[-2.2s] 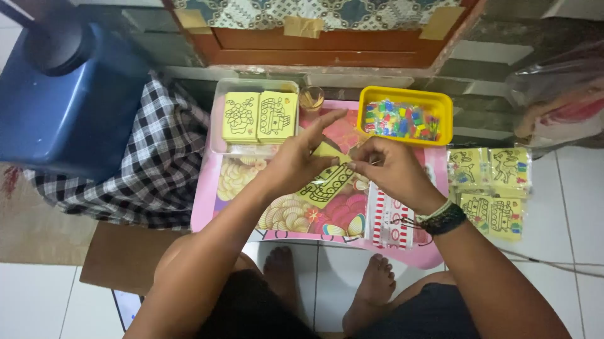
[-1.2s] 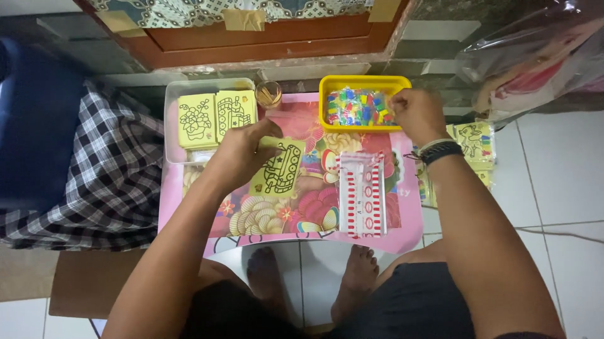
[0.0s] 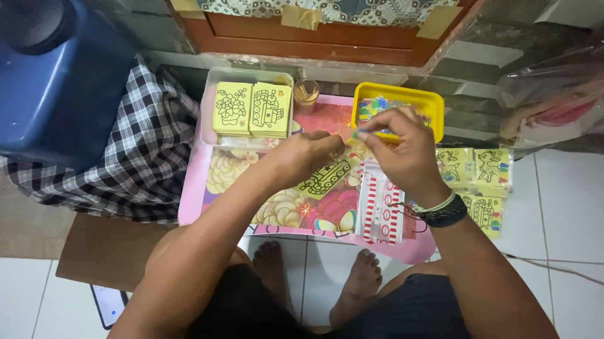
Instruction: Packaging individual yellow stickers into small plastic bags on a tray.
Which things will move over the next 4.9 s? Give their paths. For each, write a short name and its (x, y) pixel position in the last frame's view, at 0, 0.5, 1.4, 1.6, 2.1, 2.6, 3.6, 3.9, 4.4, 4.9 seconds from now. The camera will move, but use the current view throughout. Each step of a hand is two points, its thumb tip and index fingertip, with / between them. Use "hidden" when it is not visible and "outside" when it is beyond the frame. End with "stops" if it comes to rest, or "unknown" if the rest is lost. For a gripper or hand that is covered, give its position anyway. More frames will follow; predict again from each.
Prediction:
yellow tank sticker in clear bag: (326, 176) (324, 175) (319, 177) (319, 176) (325, 169) (323, 175) (263, 154) stops
small multicolored sand packet: (359, 136) (359, 139) (335, 166) (334, 170) (337, 176) (334, 185) (274, 160) stops
left hand: (331, 162)/(343, 149) (326, 162)/(343, 145) (324, 162)/(329, 150) (326, 163)/(329, 151) (326, 157)/(341, 124) (318, 165)/(337, 143) (257, 147)/(269, 127) (254, 144)/(266, 124) stops
right hand: (361, 135)/(364, 129) (368, 138)/(370, 128) (343, 158)/(345, 157) (336, 171)/(342, 164) (350, 165)/(351, 164) (352, 163)/(354, 160) (316, 86)/(317, 86) (319, 85)/(320, 91) (321, 85)/(321, 84) (319, 83)/(321, 86)

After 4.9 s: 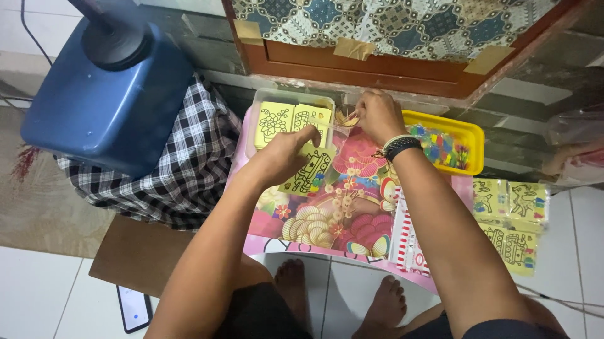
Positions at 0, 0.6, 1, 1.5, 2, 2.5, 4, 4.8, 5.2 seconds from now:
yellow tank sticker in clear bag: (309, 170) (309, 168) (313, 166) (313, 168) (318, 164) (368, 190) (387, 198) (389, 189) (388, 188)
small multicolored sand packet: (318, 179) (317, 176) (321, 175) (321, 175) (325, 174) (374, 201) (395, 214) (396, 206) (397, 204)
thin wooden stick: hidden hidden hidden (349, 108) (360, 104) (407, 161) hidden hidden hidden
left hand: (303, 163)/(313, 146) (304, 160)/(312, 144) (306, 160)/(315, 143) (306, 160)/(315, 142) (311, 158)/(321, 140) (364, 184)/(383, 163) (388, 199)/(390, 184) (388, 188)/(388, 171) (390, 189)/(389, 174)
right hand: (362, 110)/(362, 113) (354, 113)/(352, 112) (350, 110)/(350, 105) (352, 113)/(347, 107) (372, 100)/(372, 94) (410, 161)/(413, 154) (414, 184)/(410, 178) (429, 173)/(412, 171) (415, 186)/(410, 175)

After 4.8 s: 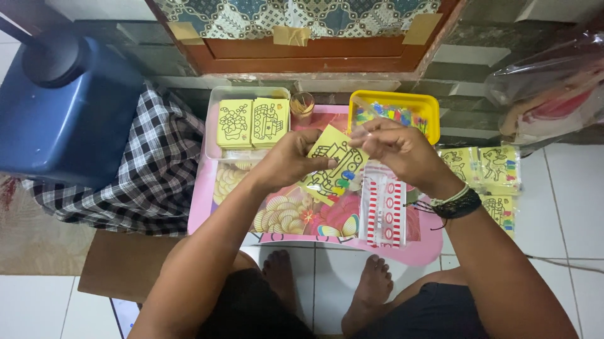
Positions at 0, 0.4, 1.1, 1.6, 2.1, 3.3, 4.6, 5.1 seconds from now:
yellow tank sticker in clear bag: (333, 166) (333, 165) (331, 166) (327, 172) (332, 163) (337, 156) stops
small multicolored sand packet: (343, 181) (344, 179) (338, 182) (337, 190) (341, 178) (354, 166) (347, 155) (354, 159)
left hand: (333, 164)/(333, 148) (336, 166)/(334, 151) (331, 152)/(331, 156) (333, 148)/(326, 164) (329, 141)/(322, 156) (325, 136)/(326, 104) (324, 147)/(326, 140) (321, 147)/(323, 141)
right hand: (362, 144)/(352, 144) (356, 159)/(352, 149) (359, 158)/(358, 166) (344, 179)/(338, 174) (366, 150)/(363, 147) (370, 125)/(364, 128) (361, 141)/(355, 136) (366, 136)/(360, 132)

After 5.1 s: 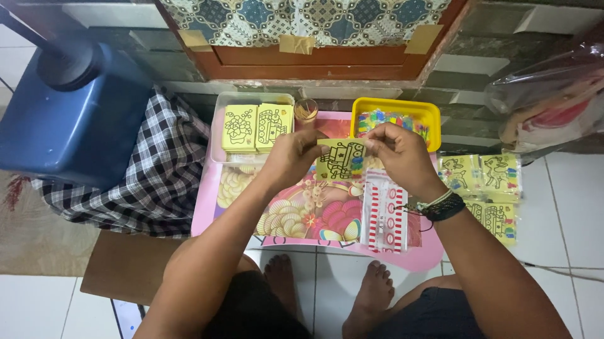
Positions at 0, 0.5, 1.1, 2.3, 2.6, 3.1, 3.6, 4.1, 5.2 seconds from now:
yellow tank sticker in clear bag: (340, 159) (345, 148) (419, 151) (436, 214) (430, 210) (447, 212) (447, 212) hidden hidden
small multicolored sand packet: (357, 165) (364, 154) (438, 162) hidden hidden hidden hidden hidden hidden
small clear plastic bag: hidden hidden hidden hidden hidden hidden hidden (392, 208) (381, 172)
left hand: (325, 153)/(327, 147) (327, 140)/(325, 137) (353, 123)/(360, 118) (380, 157)/(384, 155) (391, 160)/(397, 158) (386, 161)/(386, 159) (348, 163)/(354, 157) (306, 183)/(308, 180) (377, 185)/(380, 144)
right hand: (369, 143)/(363, 139) (370, 138)/(369, 132) (438, 149)/(442, 142) (444, 212)/(450, 211) (420, 223)/(431, 220) (455, 217)/(451, 209) (424, 154)/(425, 153) (397, 177)/(395, 176) (384, 155)/(380, 153)

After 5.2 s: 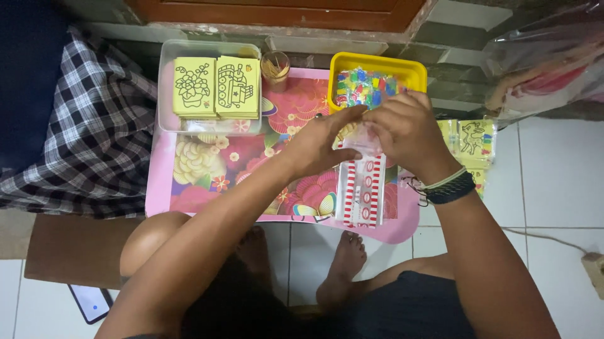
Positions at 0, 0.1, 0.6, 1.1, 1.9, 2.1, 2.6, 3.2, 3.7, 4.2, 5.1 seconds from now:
small clear plastic bag: (362, 141) (365, 136) (317, 146) (290, 126) (291, 143) (291, 144) (285, 149) (216, 142) (219, 133) (238, 132) (312, 140)
yellow tank sticker: (238, 86) (238, 86) (238, 86) (238, 86) (238, 86) (238, 86) (238, 86) (238, 86) (235, 85) (298, 69) (365, 114)
left hand: (358, 158)/(364, 109) (356, 142)/(363, 117) (311, 135)/(320, 125) (262, 113)/(264, 105) (289, 147)/(286, 85) (288, 139)/(276, 71) (270, 145)/(269, 142) (199, 155)/(202, 145) (195, 137)/(199, 127) (218, 138)/(220, 125) (307, 134)/(329, 103)
right hand: (368, 122)/(363, 120) (371, 113)/(365, 113) (336, 115)/(334, 108) (310, 123)/(306, 111) (312, 137)/(298, 134) (304, 146)/(297, 131) (300, 142)/(291, 136) (263, 110)/(262, 100) (257, 74)/(255, 74) (321, 87)/(334, 58) (393, 100)/(395, 92)

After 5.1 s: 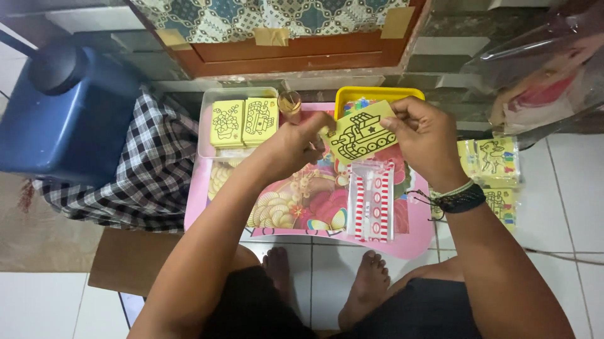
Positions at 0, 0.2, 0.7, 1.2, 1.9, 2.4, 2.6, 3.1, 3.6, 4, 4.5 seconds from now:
small clear plastic bag: (321, 158) (320, 158) (308, 166) (306, 168) (301, 174) (307, 179) (306, 178) (306, 175) (308, 187) (310, 188) (304, 167)
yellow tank sticker: (361, 133) (362, 134) (337, 141) (311, 156) (299, 177) (303, 185) (302, 185) (303, 181) (306, 192) (308, 192) (303, 172)
left hand: (316, 154)/(332, 126) (316, 156)/(326, 105) (309, 157)/(312, 139) (315, 157)/(316, 143) (307, 137)/(309, 116) (306, 141)/(295, 115) (308, 143)/(295, 120) (306, 144)/(302, 122) (310, 173)/(317, 153) (305, 172)/(310, 162) (295, 153)/(301, 146)
right hand: (385, 121)/(386, 114) (385, 118)/(386, 114) (358, 125)/(356, 120) (325, 137)/(327, 130) (322, 166)/(317, 153) (350, 130)/(346, 133) (341, 140)/(340, 128) (332, 160)/(333, 146) (331, 170)/(330, 161) (333, 171)/(330, 165) (389, 123)/(387, 117)

